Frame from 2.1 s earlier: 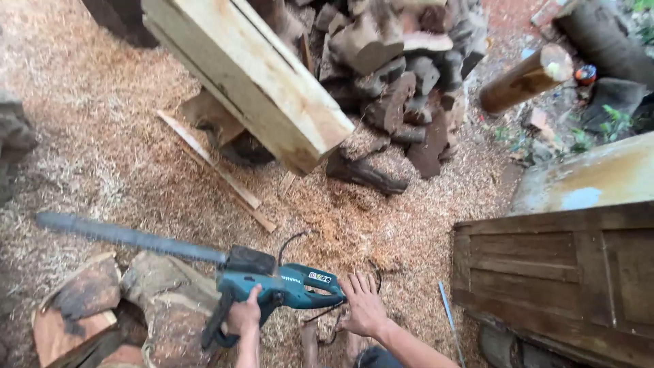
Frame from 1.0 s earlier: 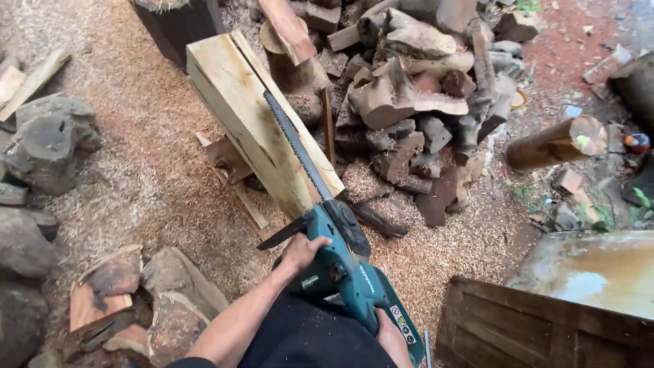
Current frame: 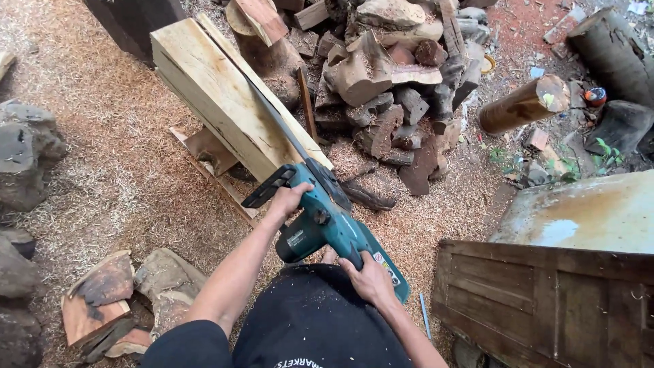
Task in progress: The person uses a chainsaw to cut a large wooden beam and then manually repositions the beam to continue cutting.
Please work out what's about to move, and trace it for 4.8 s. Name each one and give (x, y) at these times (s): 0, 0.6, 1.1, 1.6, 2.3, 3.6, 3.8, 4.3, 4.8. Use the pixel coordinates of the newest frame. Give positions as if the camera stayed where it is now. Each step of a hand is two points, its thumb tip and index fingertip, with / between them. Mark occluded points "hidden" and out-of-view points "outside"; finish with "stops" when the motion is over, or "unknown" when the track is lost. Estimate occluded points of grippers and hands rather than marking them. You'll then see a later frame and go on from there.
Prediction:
teal electric chainsaw: (321, 204) (321, 198) (331, 214) (333, 219) (333, 219) (332, 221) (332, 225) (334, 227) (336, 228)
left hand: (313, 185)/(308, 196) (311, 184)/(299, 196) (330, 201)/(309, 213) (336, 207)/(315, 220) (335, 211)/(316, 223) (332, 213)/(313, 225) (334, 215)/(313, 226) (337, 219)/(316, 228) (342, 219)/(320, 229)
right hand: (340, 259)/(357, 263) (341, 251)/(355, 254) (356, 269)/(367, 269) (357, 273)/(367, 273) (356, 274)/(367, 272) (353, 277)/(364, 271) stops

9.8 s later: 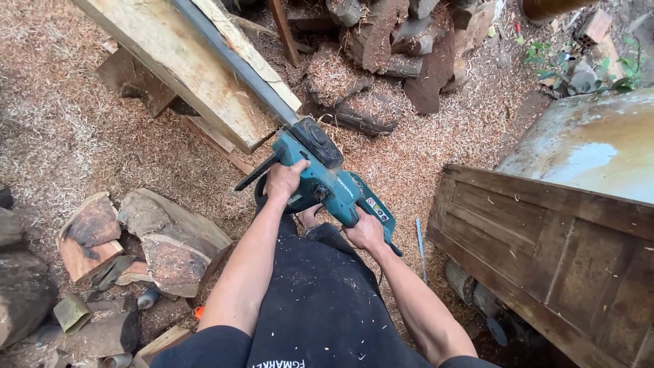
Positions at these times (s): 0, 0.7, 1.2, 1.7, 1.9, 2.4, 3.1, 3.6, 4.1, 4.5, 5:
left hand: (313, 164)/(295, 170) (312, 163)/(291, 167) (313, 164)/(291, 168) (316, 163)/(292, 169) (316, 163)/(293, 170) (315, 160)/(293, 168) (325, 160)/(297, 166) (323, 157)/(296, 164) stops
right hand: (343, 226)/(350, 217) (344, 228)/(351, 221) (344, 229)/(350, 222) (341, 225)/(349, 217) (343, 223)/(349, 213) (347, 217)/(350, 207) (349, 212)/(351, 205) (347, 221)/(352, 214) stops

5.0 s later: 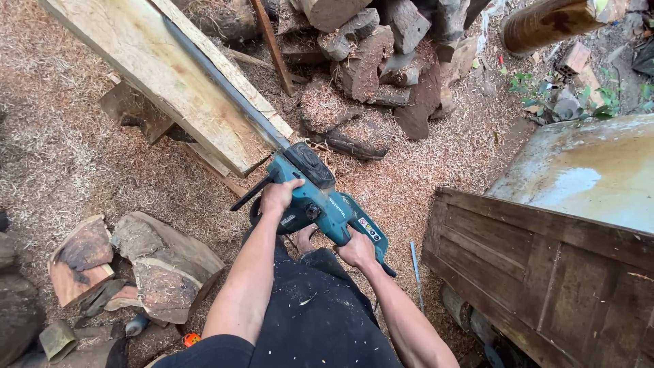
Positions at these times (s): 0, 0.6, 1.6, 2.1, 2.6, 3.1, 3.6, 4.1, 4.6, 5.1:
right hand: (336, 249)/(341, 241) (336, 247)/(341, 241) (338, 248)/(341, 240) (343, 241)/(344, 234) (343, 234)/(346, 228) (344, 229)/(345, 222) (344, 228)/(346, 220) (344, 227)/(346, 219) (344, 225)/(345, 217) (342, 222)/(346, 215)

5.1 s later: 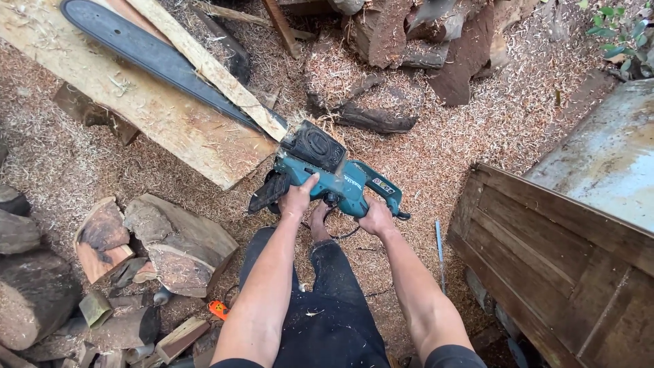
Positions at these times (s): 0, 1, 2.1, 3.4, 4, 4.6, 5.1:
teal electric chainsaw: (316, 174) (336, 241) (225, 295) (189, 286) (167, 281) stops
small flat brown wood block: (94, 112) (94, 112) (94, 112) (94, 112) (94, 112) (94, 112) (121, 113)
left hand: (326, 185)/(304, 179) (337, 257)/(323, 251) (219, 316)/(223, 316) (186, 291)/(193, 295) (166, 287)/(164, 296) (166, 300)/(169, 301) (205, 264)/(210, 272)
right hand: (355, 221)/(360, 212) (400, 214)/(391, 209) (181, 247)/(195, 237) (396, 305)/(411, 300) (318, 264)/(334, 250) (130, 103)/(183, 87) outside

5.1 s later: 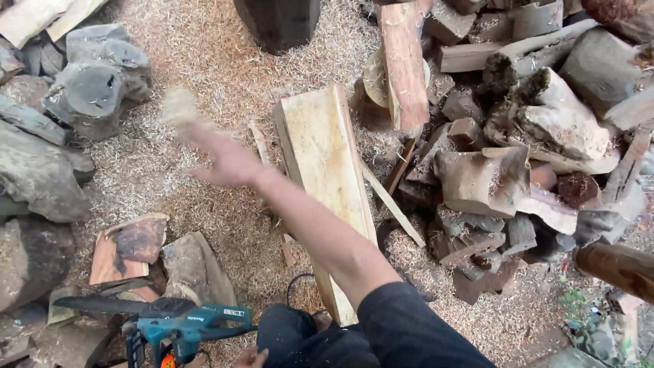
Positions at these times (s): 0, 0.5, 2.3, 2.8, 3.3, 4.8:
large pale wooden beam: (327, 189) (347, 197) (324, 184) (348, 198) (318, 224) (322, 210)
small flat brown wood block: (288, 210) (293, 211) (137, 182) stops
left hand: (256, 345)/(249, 350) (284, 223)/(269, 226) unknown
right hand: (179, 178)/(174, 129) (369, 156)/(378, 159) (309, 78)/(339, 72) (339, 80)/(340, 87) (313, 108)/(310, 110) (318, 102)/(322, 102)

